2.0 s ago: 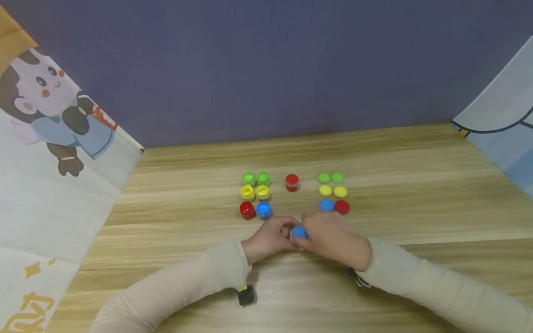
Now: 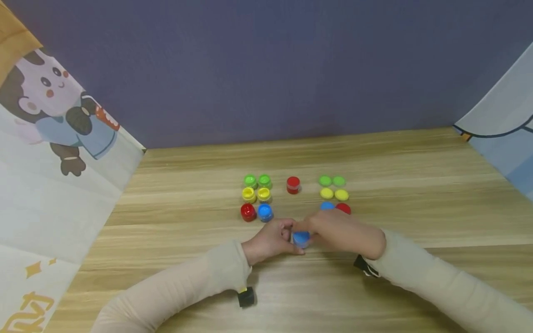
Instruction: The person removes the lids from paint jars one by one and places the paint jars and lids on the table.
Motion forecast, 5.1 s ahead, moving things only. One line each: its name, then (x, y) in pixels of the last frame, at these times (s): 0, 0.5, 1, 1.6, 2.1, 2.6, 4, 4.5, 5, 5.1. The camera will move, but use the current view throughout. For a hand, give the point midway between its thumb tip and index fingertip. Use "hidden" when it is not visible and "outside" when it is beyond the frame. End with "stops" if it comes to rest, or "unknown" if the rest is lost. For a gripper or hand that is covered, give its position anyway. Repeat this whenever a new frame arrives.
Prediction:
small blue paint jar: (301, 242) (301, 244) (299, 241) (301, 241) (301, 239) (291, 239) (263, 231) (264, 231) (265, 231) (271, 214)
round blue lid: (301, 236) (301, 232) (301, 233) (302, 232) (314, 225) (324, 223) (329, 223) stops
left hand: (308, 245) (307, 244) (307, 244) (306, 245) (307, 243) (298, 242) (270, 236) (270, 236) (270, 231) (270, 229)
right hand: (304, 242) (307, 241) (305, 243) (309, 241) (319, 232) (330, 229) (329, 214) (303, 190) (297, 189) (296, 188)

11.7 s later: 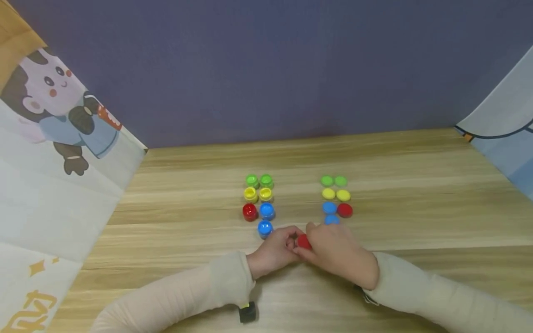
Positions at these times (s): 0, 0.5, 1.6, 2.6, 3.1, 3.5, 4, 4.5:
small red paint jar: (301, 246) (302, 247) (303, 247) (304, 247) (297, 249) (283, 256) (259, 253) (245, 234)
round red lid: (304, 240) (304, 241) (304, 241) (316, 234) (338, 233) (350, 229) (349, 226) (347, 226)
left hand: (310, 253) (309, 253) (310, 253) (312, 253) (306, 256) (292, 264) (268, 258) (252, 238)
right hand: (307, 251) (309, 249) (307, 250) (321, 243) (341, 239) (354, 239) (353, 233) (350, 231)

